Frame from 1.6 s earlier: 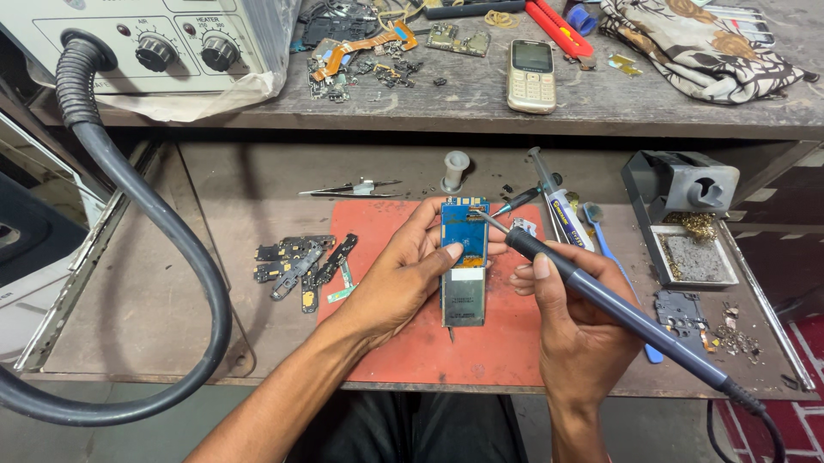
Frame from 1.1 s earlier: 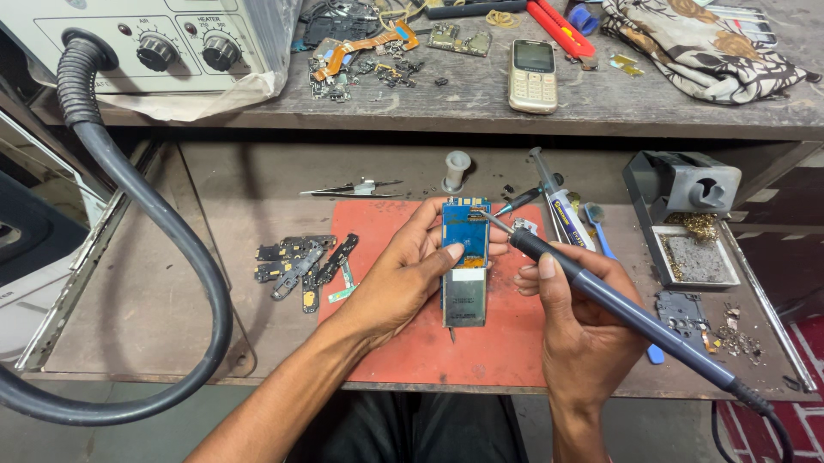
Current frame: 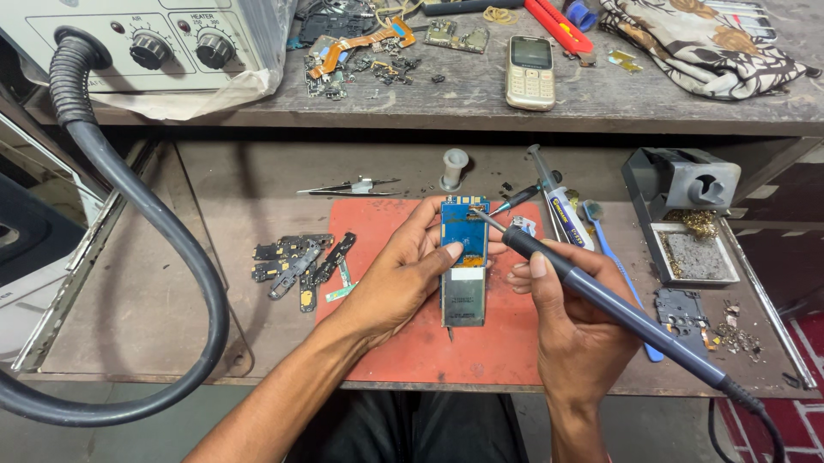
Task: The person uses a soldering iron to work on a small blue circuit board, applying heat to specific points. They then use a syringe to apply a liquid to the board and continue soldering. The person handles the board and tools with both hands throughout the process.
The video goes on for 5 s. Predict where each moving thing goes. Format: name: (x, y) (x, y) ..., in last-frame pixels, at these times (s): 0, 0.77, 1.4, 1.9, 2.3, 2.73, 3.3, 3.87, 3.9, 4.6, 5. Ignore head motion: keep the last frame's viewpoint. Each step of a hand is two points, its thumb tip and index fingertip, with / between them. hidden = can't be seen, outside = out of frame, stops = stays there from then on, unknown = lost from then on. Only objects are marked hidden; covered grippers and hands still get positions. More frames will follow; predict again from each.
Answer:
left hand: (462, 244)/(477, 204) (462, 247)/(478, 205) (459, 249)/(465, 179) (462, 246)/(476, 205) stops
right hand: (538, 260)/(549, 246) (549, 259)/(559, 248) (553, 262)/(566, 249) (551, 263)/(562, 250) (546, 262)/(556, 250) (540, 261)/(551, 247) stops

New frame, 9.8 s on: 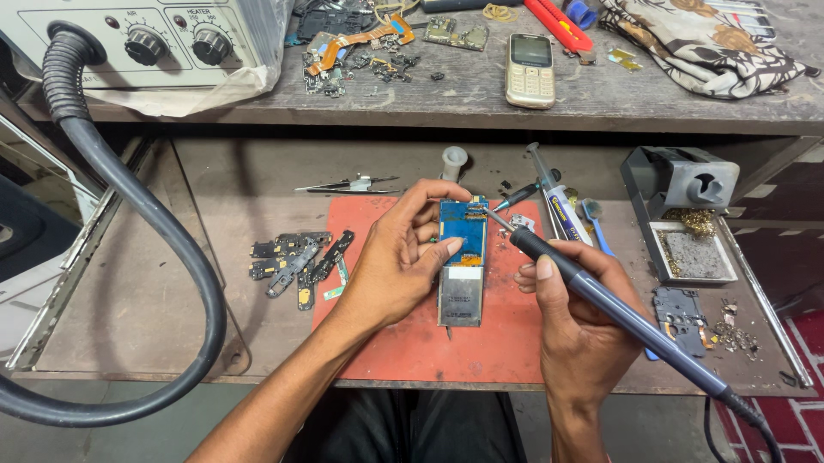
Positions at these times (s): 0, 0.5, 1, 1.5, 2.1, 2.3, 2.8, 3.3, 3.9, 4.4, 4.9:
blue-grey soldering iron: (605, 300) (611, 295) (617, 273) (618, 271) (628, 274) (627, 273) (618, 271) (621, 273) (624, 276) stops
right hand: (545, 261)/(558, 244) (548, 265)/(565, 238) (563, 254)/(572, 232) (566, 248)/(568, 234) (576, 251)/(577, 235) (573, 251)/(576, 236) (568, 251)/(568, 234) (567, 252)/(568, 236) (568, 255)/(570, 239) (568, 255)/(569, 241) (576, 258)/(571, 244)

